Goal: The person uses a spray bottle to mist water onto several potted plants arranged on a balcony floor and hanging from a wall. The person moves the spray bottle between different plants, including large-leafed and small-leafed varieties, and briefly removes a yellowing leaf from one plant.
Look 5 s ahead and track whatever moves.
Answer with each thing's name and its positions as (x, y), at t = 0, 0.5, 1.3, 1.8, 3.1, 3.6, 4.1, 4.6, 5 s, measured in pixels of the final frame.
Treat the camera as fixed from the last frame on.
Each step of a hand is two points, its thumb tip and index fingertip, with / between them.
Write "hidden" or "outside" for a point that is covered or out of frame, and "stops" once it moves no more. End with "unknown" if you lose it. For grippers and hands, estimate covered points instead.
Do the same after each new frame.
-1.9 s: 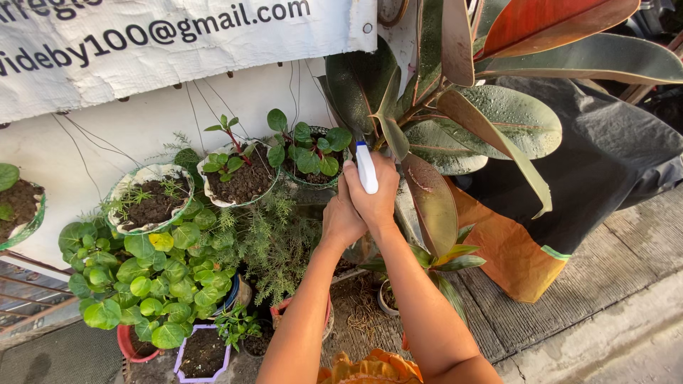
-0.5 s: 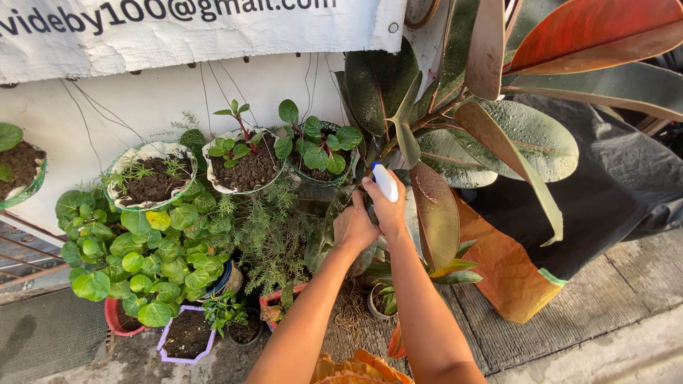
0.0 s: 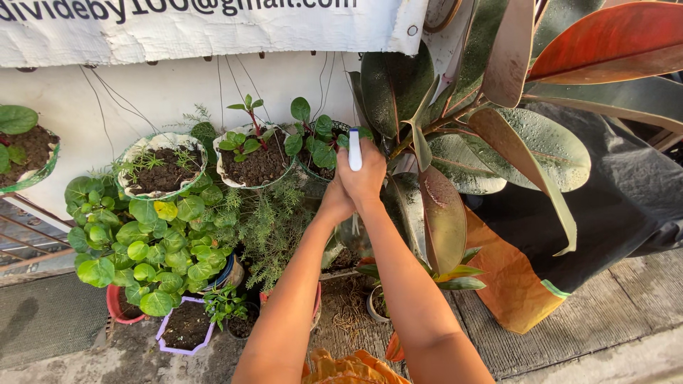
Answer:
clear spray bottle with white head and blue nozzle: (353, 171) (372, 185) (407, 225) (426, 226) (362, 249) (345, 259) (325, 274) (332, 275) (370, 249)
left hand: (371, 195)/(347, 154) (375, 209)/(361, 177) (404, 254)/(390, 213) (408, 249)/(403, 201) (369, 272)/(350, 238) (353, 278)/(338, 242) (332, 295)/(318, 257) (334, 295)/(319, 258) (373, 273)/(357, 237)
right hand: (341, 147)/(355, 151) (365, 163)/(372, 161) (396, 198)/(408, 205) (413, 198)/(425, 192) (351, 227)/(360, 229) (335, 238)/(345, 242) (314, 253)/(326, 257) (320, 252)/(332, 255) (363, 227)/(368, 228)

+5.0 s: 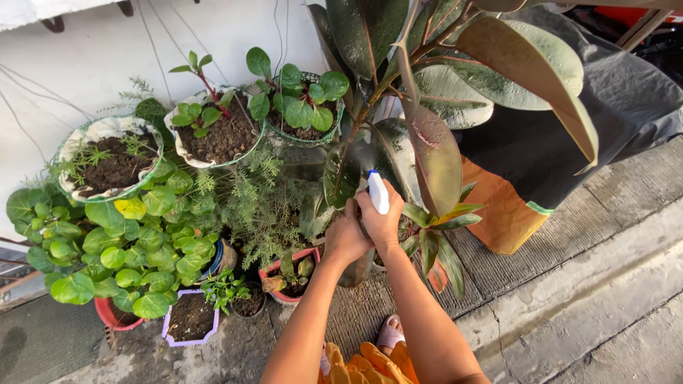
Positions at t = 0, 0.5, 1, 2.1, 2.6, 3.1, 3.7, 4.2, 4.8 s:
clear spray bottle with white head and blue nozzle: (372, 213) (390, 206) (373, 207) (310, 230) (297, 231) (294, 226) (287, 219) (303, 201) (329, 190)
left hand: (380, 237)/(356, 203) (394, 230)/(370, 189) (382, 231)/(358, 200) (323, 246)/(300, 215) (308, 246)/(285, 222) (307, 242)/(284, 222) (301, 237)/(279, 210) (307, 226)/(287, 191) (334, 212)/(313, 184)
right hand: (361, 192)/(367, 192) (378, 182)/(386, 180) (361, 184)/(370, 189) (294, 212)/(304, 212) (281, 215)/(290, 214) (280, 208)/(290, 208) (271, 202)/(282, 200) (289, 178)/(297, 179) (320, 167)/(325, 166)

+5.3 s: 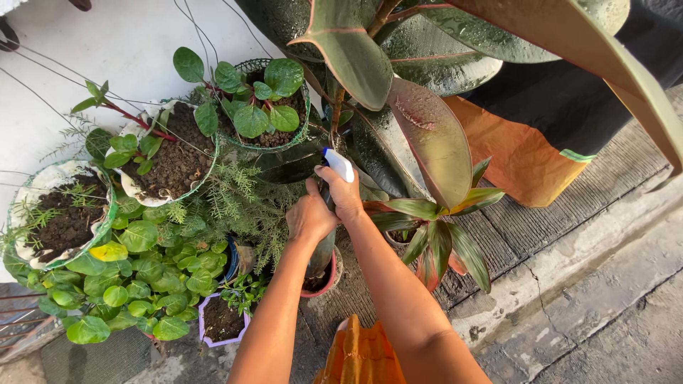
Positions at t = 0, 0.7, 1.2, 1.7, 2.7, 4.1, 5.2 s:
clear spray bottle with white head and blue nozzle: (335, 189) (341, 174) (338, 175) (314, 207) (296, 222) (289, 211) (290, 211)
left hand: (342, 215)/(312, 187) (343, 198)/(317, 168) (342, 200)/(317, 169) (329, 217)/(296, 201) (310, 256)/(309, 235) (290, 177)/(281, 173) (277, 167)/(280, 168)
right hand: (320, 169)/(323, 158) (326, 149)/(327, 145) (322, 153)/(323, 143) (289, 196)/(302, 192) (270, 218)/(279, 210) (275, 210)/(276, 204) (275, 212)/(277, 199)

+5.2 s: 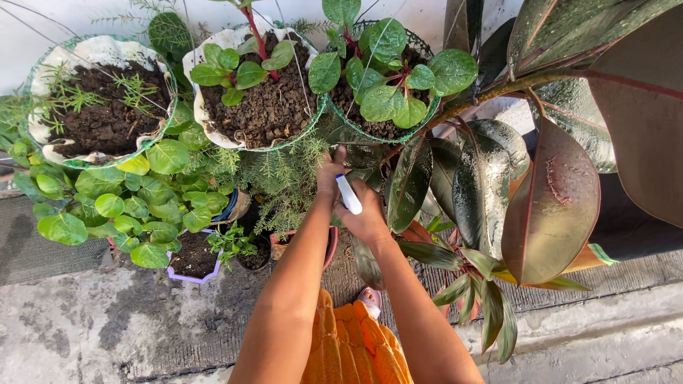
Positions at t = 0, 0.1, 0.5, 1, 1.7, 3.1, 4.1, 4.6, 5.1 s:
clear spray bottle with white head and blue nozzle: (355, 212) (356, 213) (358, 215) (358, 218) (367, 216) (364, 217) (367, 218) (378, 235) (394, 258)
left hand: (342, 147)/(341, 148) (355, 154)/(345, 147) (341, 145)/(334, 144) (349, 151)/(341, 144) (343, 137)/(337, 157) (347, 153)/(344, 173) (365, 169)/(358, 177) (384, 171)/(386, 166) (398, 150)/(395, 170)
right hand: (339, 205)/(346, 193) (340, 202)/(345, 193) (341, 206)/(350, 194) (343, 211)/(348, 201) (353, 206)/(359, 197) (350, 205)/(360, 194) (356, 207)/(361, 195) (364, 222)/(371, 212) (382, 238)/(392, 236)

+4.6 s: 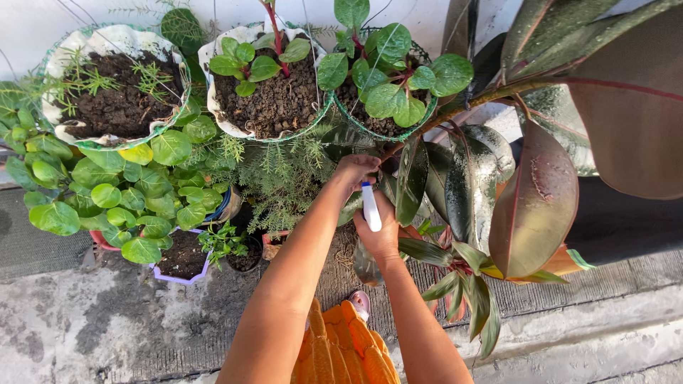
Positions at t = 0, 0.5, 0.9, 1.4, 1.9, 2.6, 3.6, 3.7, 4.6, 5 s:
clear spray bottle with white head and blue nozzle: (370, 223) (386, 241) (410, 242) (419, 239) (424, 250) (421, 254) (412, 250) (404, 244) (396, 239) (395, 237)
left hand: (375, 168)/(377, 163) (389, 146)/(386, 165) (412, 158)/(420, 148) (408, 182)/(403, 136) (412, 178)/(429, 167) (435, 161)/(439, 157) (393, 183)/(387, 156) (401, 228)/(416, 185) (406, 231)/(401, 224) (406, 232)/(403, 225)
right hand: (358, 211)/(364, 201) (374, 222)/(384, 220) (396, 222)/(409, 218) (407, 222)/(418, 209) (413, 226)/(428, 202) (409, 230)/(417, 220) (407, 210)/(416, 201) (407, 196)/(415, 188) (385, 220)/(402, 217) (388, 216)/(405, 221)

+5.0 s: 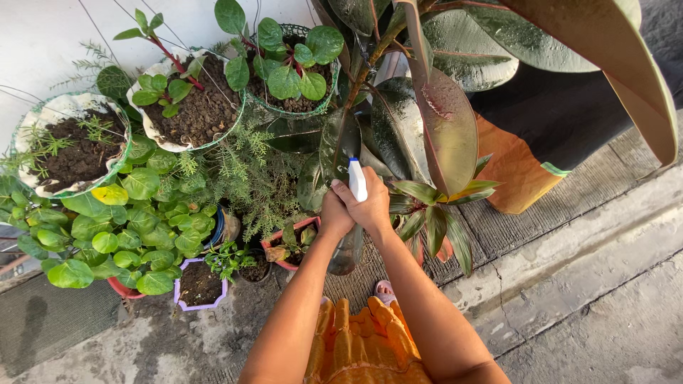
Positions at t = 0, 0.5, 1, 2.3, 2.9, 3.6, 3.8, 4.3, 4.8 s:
clear spray bottle with white head and blue nozzle: (353, 202) (355, 201) (355, 203) (361, 208) (396, 205) (406, 220) (406, 221) (394, 230) (378, 230)
left hand: (363, 194)/(361, 190) (360, 194)/(358, 191) (361, 196)/(360, 194) (367, 198)/(363, 197) (401, 190)/(398, 188) (413, 210)/(409, 209) (411, 212)/(407, 212) (400, 224)/(395, 223) (385, 220)/(381, 215)
right hand: (333, 183)/(354, 184) (337, 178)/(356, 181) (336, 185)/(357, 183) (344, 185)/(364, 182) (390, 173)/(404, 174) (404, 191)/(416, 195) (404, 194)/(417, 195) (391, 202)/(405, 205) (367, 205)/(384, 206)

